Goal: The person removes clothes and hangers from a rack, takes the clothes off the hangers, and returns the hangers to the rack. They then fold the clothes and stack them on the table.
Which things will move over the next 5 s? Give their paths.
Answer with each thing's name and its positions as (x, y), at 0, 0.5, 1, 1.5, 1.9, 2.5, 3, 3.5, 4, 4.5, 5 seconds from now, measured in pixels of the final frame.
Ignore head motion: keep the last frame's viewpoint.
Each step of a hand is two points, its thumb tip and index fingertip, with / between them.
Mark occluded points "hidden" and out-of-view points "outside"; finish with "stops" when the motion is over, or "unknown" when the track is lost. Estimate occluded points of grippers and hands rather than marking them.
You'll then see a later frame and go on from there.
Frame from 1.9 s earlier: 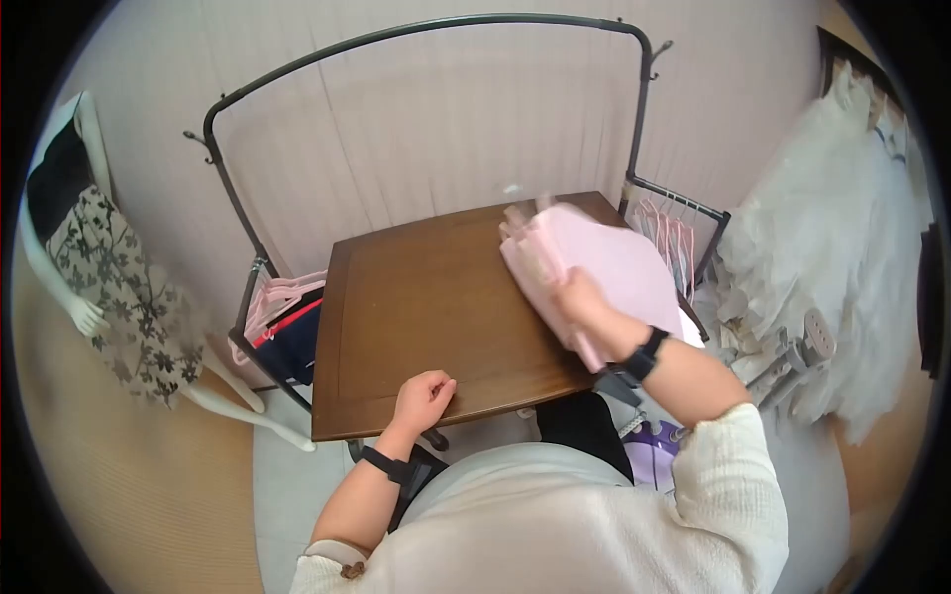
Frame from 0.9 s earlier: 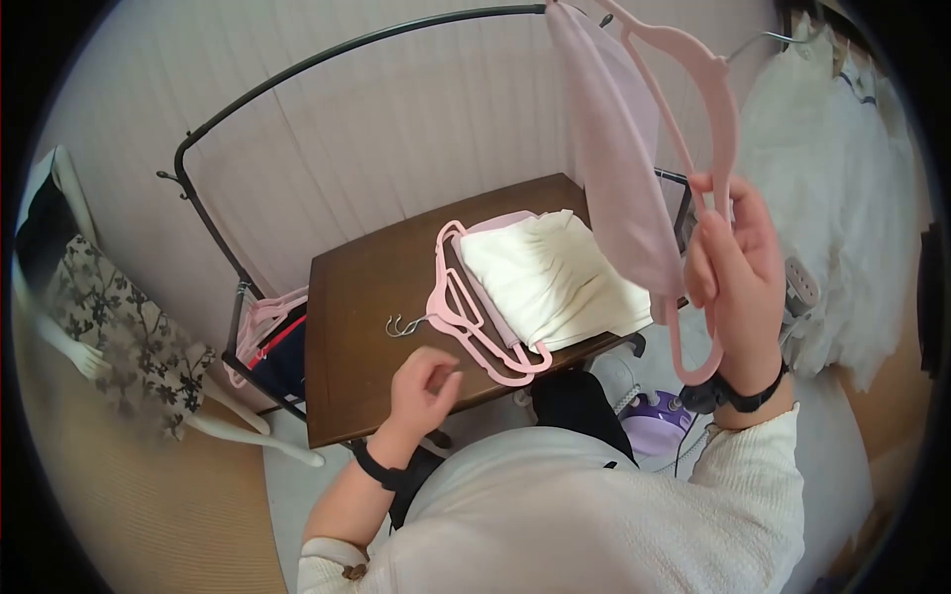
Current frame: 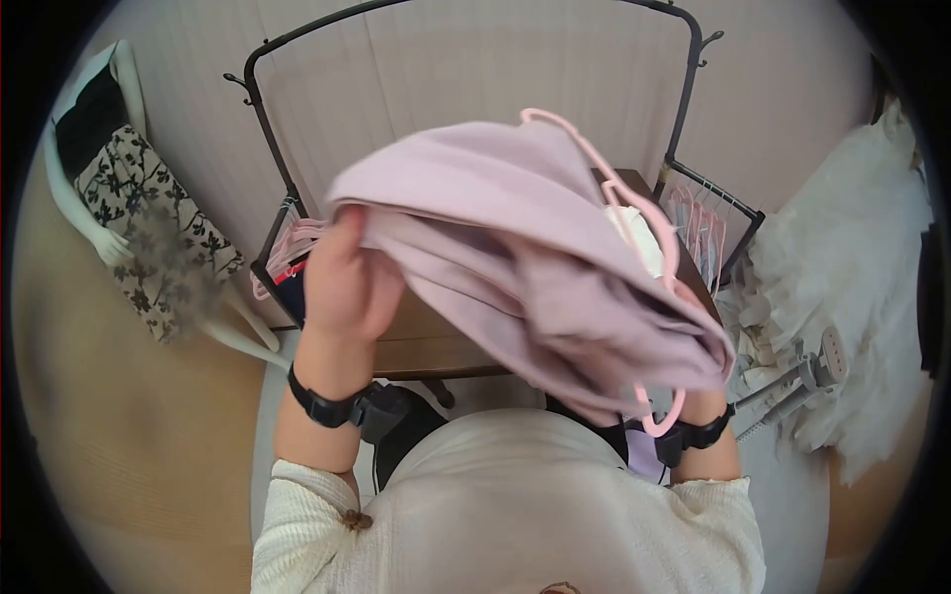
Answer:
pink trousers: (520, 252) (287, 215) (436, 190) stops
pink plastic hanger: (646, 220) (719, 255) (547, 224) (199, 311) (212, 343) (290, 263) (293, 259) (272, 256) (300, 246) hidden hidden
left hand: (346, 202)/(388, 168) (322, 200)/(337, 171) (570, 275)/(564, 240) (164, 346)/(171, 341) (190, 328)/(194, 328) (273, 252)/(278, 250) (281, 246)/(283, 245) (291, 239)/(285, 233) (313, 224)/(311, 219) (376, 273)/(382, 252) (487, 368)/(500, 357)
right hand: (664, 290)/(652, 283) (730, 309)/(725, 298) (591, 328)/(595, 281) (605, 308)/(608, 278) (645, 306)/(651, 290) (648, 308)/(653, 294) (648, 309)/(652, 296) (645, 309)/(649, 295) (645, 310)/(648, 295) (574, 304)/(577, 289) (527, 318)/(535, 314)

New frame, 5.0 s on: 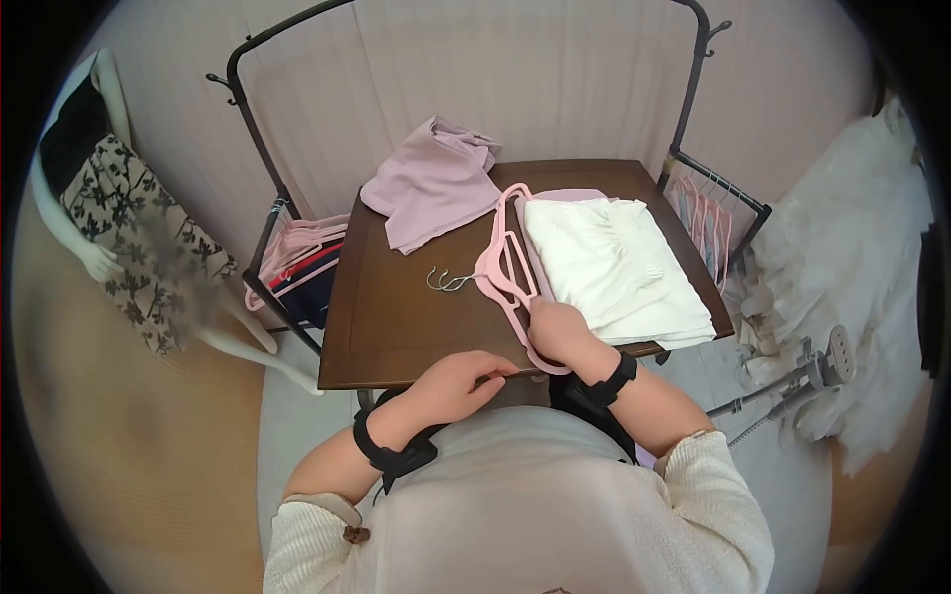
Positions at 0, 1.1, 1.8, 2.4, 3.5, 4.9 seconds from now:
white trousers: (612, 270) (656, 258) (367, 121) (431, 182) stops
pink plastic hanger: (508, 276) (711, 198) (724, 234) (399, 248) (276, 285) (294, 269)
left hand: (497, 381)/(510, 369) (624, 164)/(645, 158) (402, 103)/(364, 84) (362, 269)/(379, 245) (247, 268)/(254, 266) (304, 232)/(287, 238)
right hand: (535, 323)/(542, 318) (729, 284)/(719, 269) (739, 320)/(729, 300) (507, 369)/(488, 326) (611, 318)/(614, 301) (611, 319)/(612, 302)

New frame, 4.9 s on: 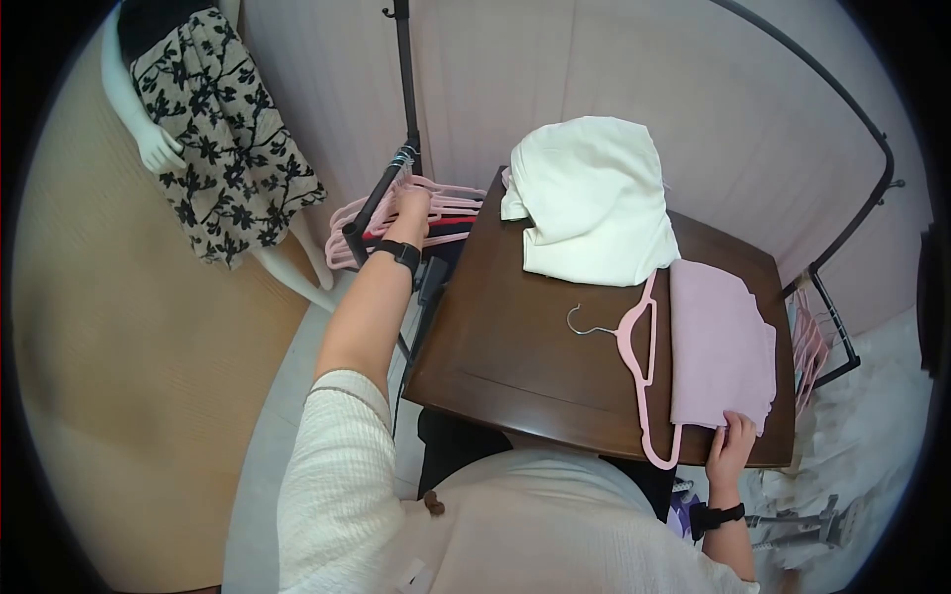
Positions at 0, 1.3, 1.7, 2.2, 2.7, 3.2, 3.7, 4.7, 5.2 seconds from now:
pink trousers: (721, 346) (752, 330) (738, 363) (572, 323) (561, 158) (601, 206) stops
pink plastic hanger: (639, 349) (807, 374) (829, 404) (799, 421) (806, 417) (622, 347) (244, 339) (385, 230) (392, 231)
left hand: (426, 194)/(401, 191) (716, 472)/(746, 418) (776, 404)/(774, 395) (527, 486)/(618, 368) (720, 222)/(721, 183) (584, 365)/(603, 355) (225, 308)/(222, 307) (386, 205)/(391, 207) (427, 239)/(429, 225)
right hand: (722, 429)/(729, 414) (783, 435)/(784, 418) (801, 452)/(797, 447) (797, 460)/(793, 457) (789, 474)/(789, 460) (660, 482)/(683, 442) (696, 433)/(711, 410) (696, 432)/(701, 426) (695, 434)/(697, 426)

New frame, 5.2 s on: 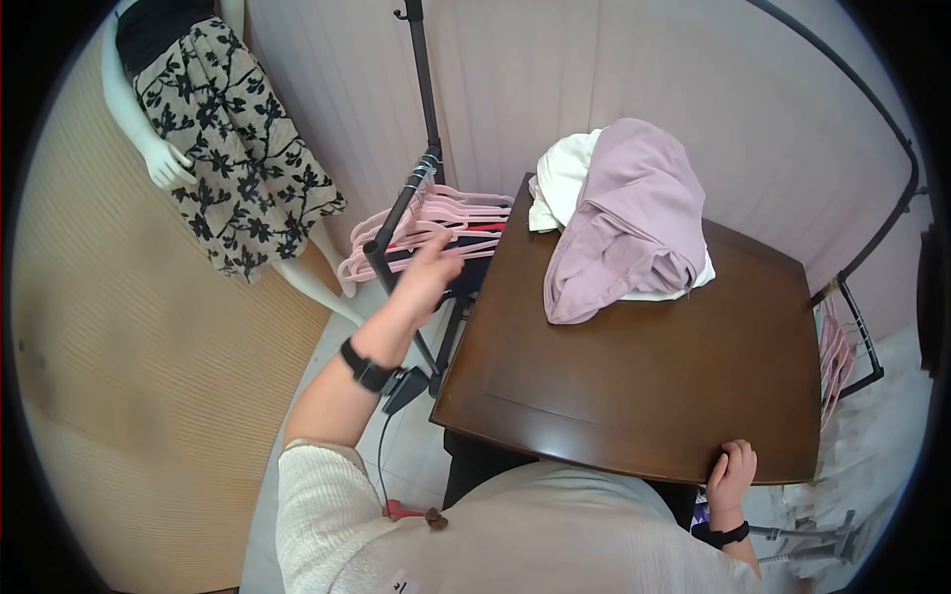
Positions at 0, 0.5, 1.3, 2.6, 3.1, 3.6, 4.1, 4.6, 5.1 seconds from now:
pink plastic hanger: (416, 249) (431, 220) hidden hidden hidden hidden hidden hidden hidden
light blue trousers: hidden hidden (840, 383) (879, 468) (800, 409) (805, 389) (808, 337) (694, 422) (307, 411)
pink plastic hanger: hidden hidden (846, 384) hidden (777, 391) (854, 393) (902, 429) (804, 404) (846, 398)
pink trousers: hidden hidden hidden (837, 455) (768, 475) (760, 385) stops
pink plastic hanger: hidden hidden hidden (891, 465) (747, 380) (689, 375) stops
left hand: (454, 258)/(456, 242) (453, 212)/(452, 202) (632, 429)/(644, 419) (637, 431)/(643, 425) (634, 434)/(638, 432) (649, 436)/(658, 421) (785, 479)/(805, 455) (768, 558)/(783, 523) (405, 356)/(424, 220)
right hand: (724, 455)/(727, 447) (725, 457)/(728, 450) (828, 405)/(839, 403) (872, 508)/(866, 510) (766, 426)/(766, 435) (815, 465)/(809, 462) (835, 544)/(838, 523) (805, 490)/(796, 481) (823, 467)/(819, 456)

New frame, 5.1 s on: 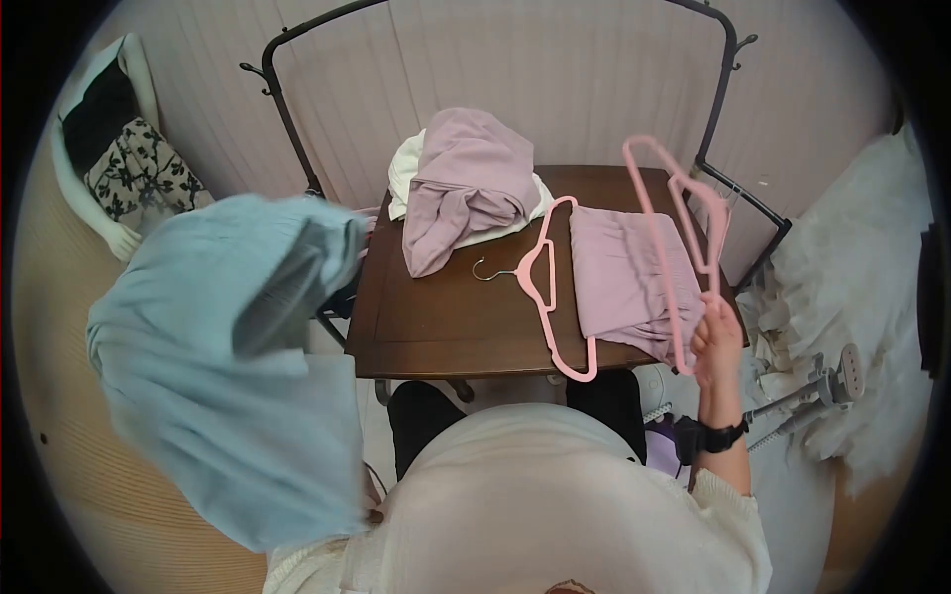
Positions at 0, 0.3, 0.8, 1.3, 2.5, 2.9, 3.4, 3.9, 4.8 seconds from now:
light blue trousers: (238, 356) (317, 222) (479, 162) stops
pink plastic hanger: (695, 230) (691, 216) (570, 204) (196, 282) (301, 265) (308, 251) (314, 250) hidden hidden
pink trousers: (632, 282) (632, 282) (632, 282) (632, 282) (632, 282) (632, 282) (632, 282) (632, 282) (655, 252)
pink plastic hanger: (542, 279) (542, 279) (542, 279) (542, 279) (542, 279) (542, 279) (542, 279) (542, 279) (705, 229)
left hand: (243, 232)/(250, 190) (389, 197)/(367, 160) (597, 240)/(566, 177) (160, 352)/(167, 345) (304, 256)/(307, 253) (247, 249)/(246, 241) (323, 232)/(298, 237) (356, 253)/(352, 235) (589, 374)/(601, 320)
right hand: (712, 303)/(702, 296) (723, 308)/(712, 295) (636, 349)/(639, 307) (642, 323)/(646, 299) (636, 316)/(641, 310) (638, 316)/(642, 310) (638, 317)/(642, 310) (620, 317)/(628, 300) (706, 320)/(702, 284)

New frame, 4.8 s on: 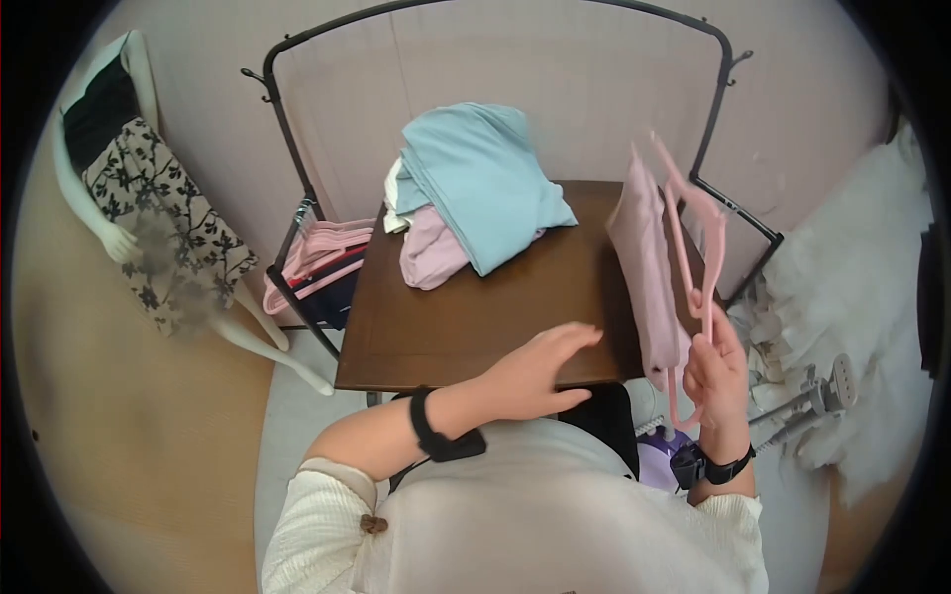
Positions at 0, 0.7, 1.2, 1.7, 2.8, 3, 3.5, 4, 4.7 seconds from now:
pink trousers: (648, 267) (577, 332) (299, 311) (484, 178) stops
pink plastic hanger: (698, 245) (641, 275) (733, 271) (618, 249) (232, 334) (273, 297) (317, 269) (307, 276) hidden
left hand: (583, 388)/(595, 336) (511, 279)/(538, 245) (413, 320)/(406, 271) (578, 267)/(573, 227) (228, 309)/(231, 308) (265, 274)/(268, 272) (290, 260)/(293, 259) (324, 258)/(305, 261) (405, 292)/(396, 254)
right hand: (699, 334)/(694, 299) (674, 328)/(663, 314) (737, 348)/(737, 322) (646, 357)/(650, 308) (586, 335)/(588, 317) (585, 334)/(588, 322) (585, 334)/(588, 326) (587, 334)/(589, 333) (599, 335)/(602, 336)

